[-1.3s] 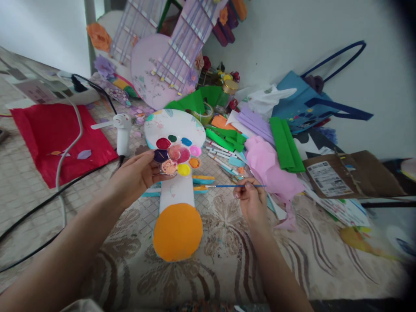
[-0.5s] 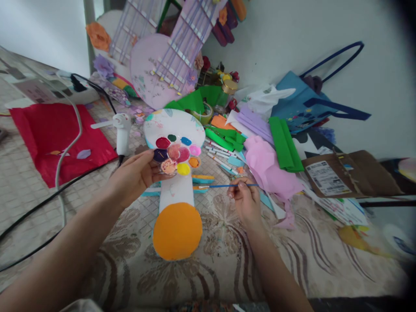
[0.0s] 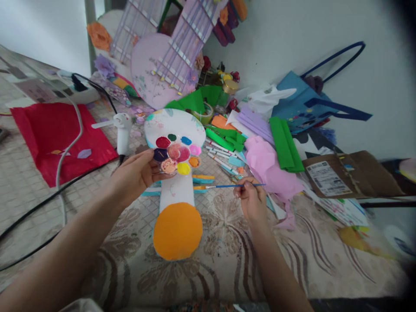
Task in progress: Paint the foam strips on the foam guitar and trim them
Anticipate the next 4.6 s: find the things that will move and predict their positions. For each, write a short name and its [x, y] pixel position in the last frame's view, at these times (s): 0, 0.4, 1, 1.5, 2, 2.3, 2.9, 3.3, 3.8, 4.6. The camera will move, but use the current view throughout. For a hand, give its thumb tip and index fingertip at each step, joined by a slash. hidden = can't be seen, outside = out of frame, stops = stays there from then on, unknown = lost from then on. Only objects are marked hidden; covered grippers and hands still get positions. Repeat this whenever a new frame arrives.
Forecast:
flower-shaped paint palette: [177, 153] [178, 154] [177, 153] [178, 153] [178, 154] [178, 154] [178, 154] [177, 153] [174, 151] [168, 146]
blue paintbrush: [235, 185] [241, 185] [239, 185] [245, 186] [244, 188] [245, 189] [248, 189] [252, 184] [243, 173] [201, 163]
left hand: [153, 153]/[163, 153] [154, 153]/[163, 153] [155, 153]/[164, 154] [154, 154]/[164, 154] [155, 154]/[166, 155] [154, 154]/[164, 155] [153, 154]/[166, 154] [153, 154]/[164, 154] [149, 151]/[162, 153] [144, 148]/[154, 149]
right hand: [244, 182]/[241, 187] [249, 182]/[246, 186] [247, 182]/[243, 186] [253, 182]/[249, 185] [253, 184]/[249, 188] [253, 185]/[249, 188] [257, 185]/[251, 189] [263, 184]/[253, 183] [245, 172]/[239, 174] [198, 170]/[197, 176]

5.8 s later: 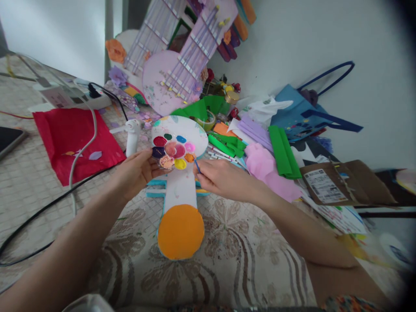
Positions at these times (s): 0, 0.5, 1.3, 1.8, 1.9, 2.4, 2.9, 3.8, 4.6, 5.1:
blue paintbrush: [199, 168] [200, 169] [199, 169] [197, 168] [200, 168] [201, 169] [195, 169] [244, 181] [230, 189] [233, 190]
right hand: [197, 175]/[196, 179] [200, 176]/[196, 178] [199, 176]/[197, 178] [196, 174]/[195, 180] [198, 174]/[197, 179] [201, 175]/[199, 179] [194, 174]/[193, 180] [248, 178]/[242, 181] [235, 188]/[230, 189] [237, 189]/[232, 190]

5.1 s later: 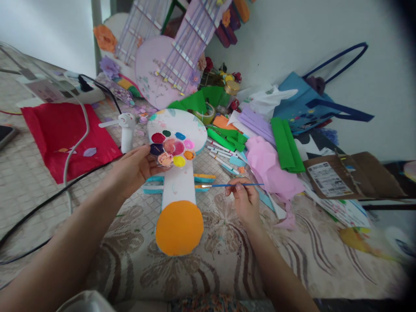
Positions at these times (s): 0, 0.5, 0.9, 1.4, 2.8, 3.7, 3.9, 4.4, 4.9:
blue paintbrush: [233, 185] [231, 185] [232, 186] [230, 185] [232, 184] [245, 185] [239, 182] [229, 185] [228, 183]
right hand: [237, 184]/[231, 185] [235, 184]/[230, 185] [237, 184]/[232, 185] [235, 185]/[230, 186] [237, 183]/[231, 185] [248, 183]/[244, 184] [245, 181]/[240, 183] [238, 182]/[232, 184] [235, 181]/[230, 184]

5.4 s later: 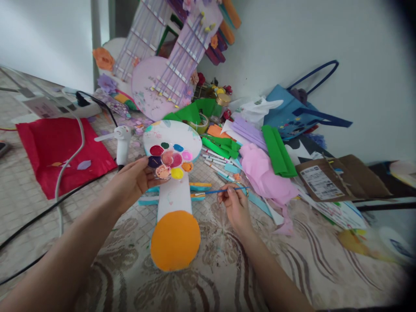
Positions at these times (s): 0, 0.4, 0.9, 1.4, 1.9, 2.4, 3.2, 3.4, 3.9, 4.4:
blue paintbrush: [222, 191] [222, 191] [221, 191] [223, 191] [224, 192] [233, 191] [238, 193] [239, 192] [238, 192] [241, 186]
right hand: [230, 188]/[225, 191] [229, 187]/[224, 190] [230, 187]/[225, 190] [231, 187]/[226, 190] [231, 188]/[226, 191] [239, 188]/[233, 191] [243, 190]/[237, 192] [244, 189]/[238, 192] [244, 189]/[238, 192] [247, 185]/[245, 187]

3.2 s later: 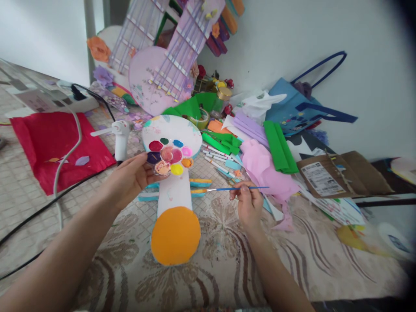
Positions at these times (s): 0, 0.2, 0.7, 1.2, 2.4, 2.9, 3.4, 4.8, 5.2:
blue paintbrush: [239, 189] [240, 188] [239, 189] [242, 182] [233, 185] [243, 182] [213, 177] [170, 173] [170, 174]
right hand: [243, 186]/[237, 188] [245, 185]/[239, 188] [244, 185]/[238, 189] [248, 181]/[245, 183] [246, 184]/[243, 185] [257, 190]/[248, 183] [221, 200]/[213, 182] [185, 197]/[169, 188] [183, 197]/[166, 189]

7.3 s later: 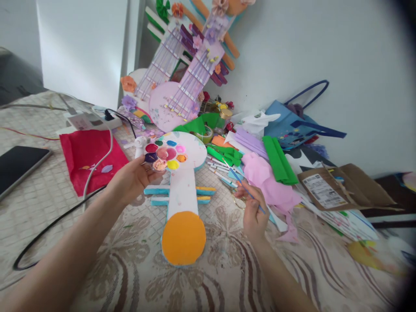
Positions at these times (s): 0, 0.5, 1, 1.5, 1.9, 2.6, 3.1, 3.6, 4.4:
flower-shaped paint palette: [165, 154] [161, 156] [159, 159] [158, 160] [156, 160] [157, 160] [158, 161] [162, 159] [160, 167]
blue paintbrush: [248, 192] [243, 192] [239, 197] [249, 203] [243, 199] [224, 191] [229, 188] [225, 182] [214, 170]
left hand: [146, 158]/[156, 156] [140, 160]/[150, 158] [137, 163]/[149, 161] [135, 164]/[148, 163] [133, 162]/[144, 161] [138, 161]/[146, 160] [138, 166]/[152, 164] [141, 162]/[154, 161] [142, 164]/[152, 168]
right hand: [252, 199]/[243, 185] [245, 195]/[239, 188] [237, 200]/[233, 190] [243, 200]/[241, 196] [235, 202]/[231, 195] [207, 202]/[214, 187] [211, 199]/[220, 182] unknown

